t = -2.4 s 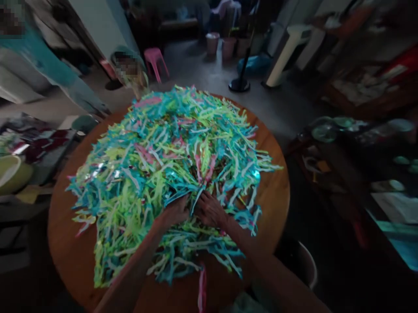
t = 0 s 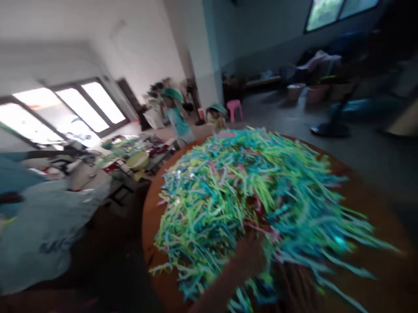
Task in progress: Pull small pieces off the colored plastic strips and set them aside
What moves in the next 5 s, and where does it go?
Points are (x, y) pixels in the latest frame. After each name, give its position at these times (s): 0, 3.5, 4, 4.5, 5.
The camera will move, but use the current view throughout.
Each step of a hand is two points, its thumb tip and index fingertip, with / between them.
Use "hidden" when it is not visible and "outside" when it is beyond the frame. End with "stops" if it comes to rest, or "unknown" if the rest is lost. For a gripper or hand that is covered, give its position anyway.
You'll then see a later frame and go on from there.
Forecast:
pile of colored plastic strips: (248, 209) (211, 200) stops

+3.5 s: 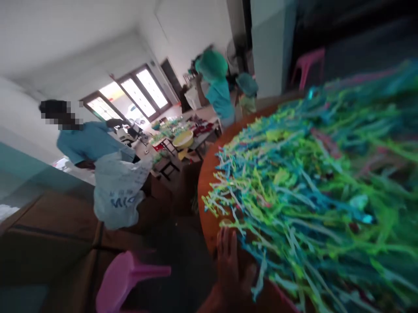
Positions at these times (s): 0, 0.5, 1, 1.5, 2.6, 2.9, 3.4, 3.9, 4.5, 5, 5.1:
pink and white plastic strip: hidden hidden (270, 273) (270, 273) (270, 273) (270, 273) (270, 273) (270, 273) (284, 283) (259, 290) (259, 300)
small white-tipped piece: hidden hidden hidden hidden outside (258, 308) (239, 263) (250, 304) outside outside outside

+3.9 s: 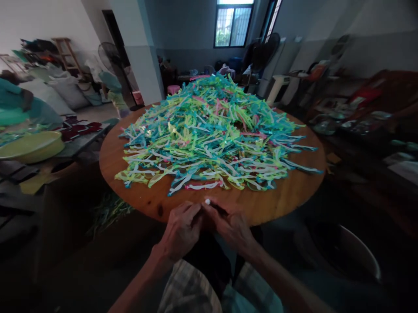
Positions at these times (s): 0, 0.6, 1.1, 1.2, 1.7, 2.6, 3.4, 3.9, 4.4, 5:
pink and white plastic strip: (202, 185) (217, 181) (207, 204) (210, 206) (219, 207) hidden (100, 210) hidden hidden hidden
small white-tipped piece: (208, 203) (246, 197) (245, 199) (243, 200) (240, 199) (232, 203) (116, 196) hidden hidden hidden
left hand: (199, 213)/(204, 215) (217, 184)/(216, 187) (206, 189)/(206, 186) (205, 200)/(211, 192) (217, 210)/(217, 209) (222, 208)/(217, 210) (104, 214)/(108, 209) (195, 174)/(194, 172) (197, 176)/(197, 170) (194, 199)/(200, 194)
right hand: (206, 206)/(202, 204) (247, 198)/(242, 197) (246, 201)/(239, 202) (246, 201)/(239, 201) (241, 196)/(242, 209) (233, 200)/(235, 214) (208, 195)/(207, 199) (236, 159)/(237, 162) (240, 160)/(237, 161) (227, 199)/(222, 186)

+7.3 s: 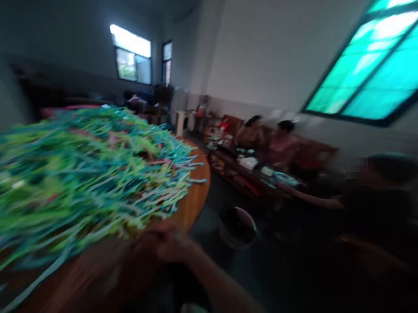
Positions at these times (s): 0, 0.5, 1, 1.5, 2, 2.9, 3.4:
blue and white plastic strip: (44, 275) (44, 275) (44, 275) (68, 255) (53, 299) (84, 285) (93, 270)

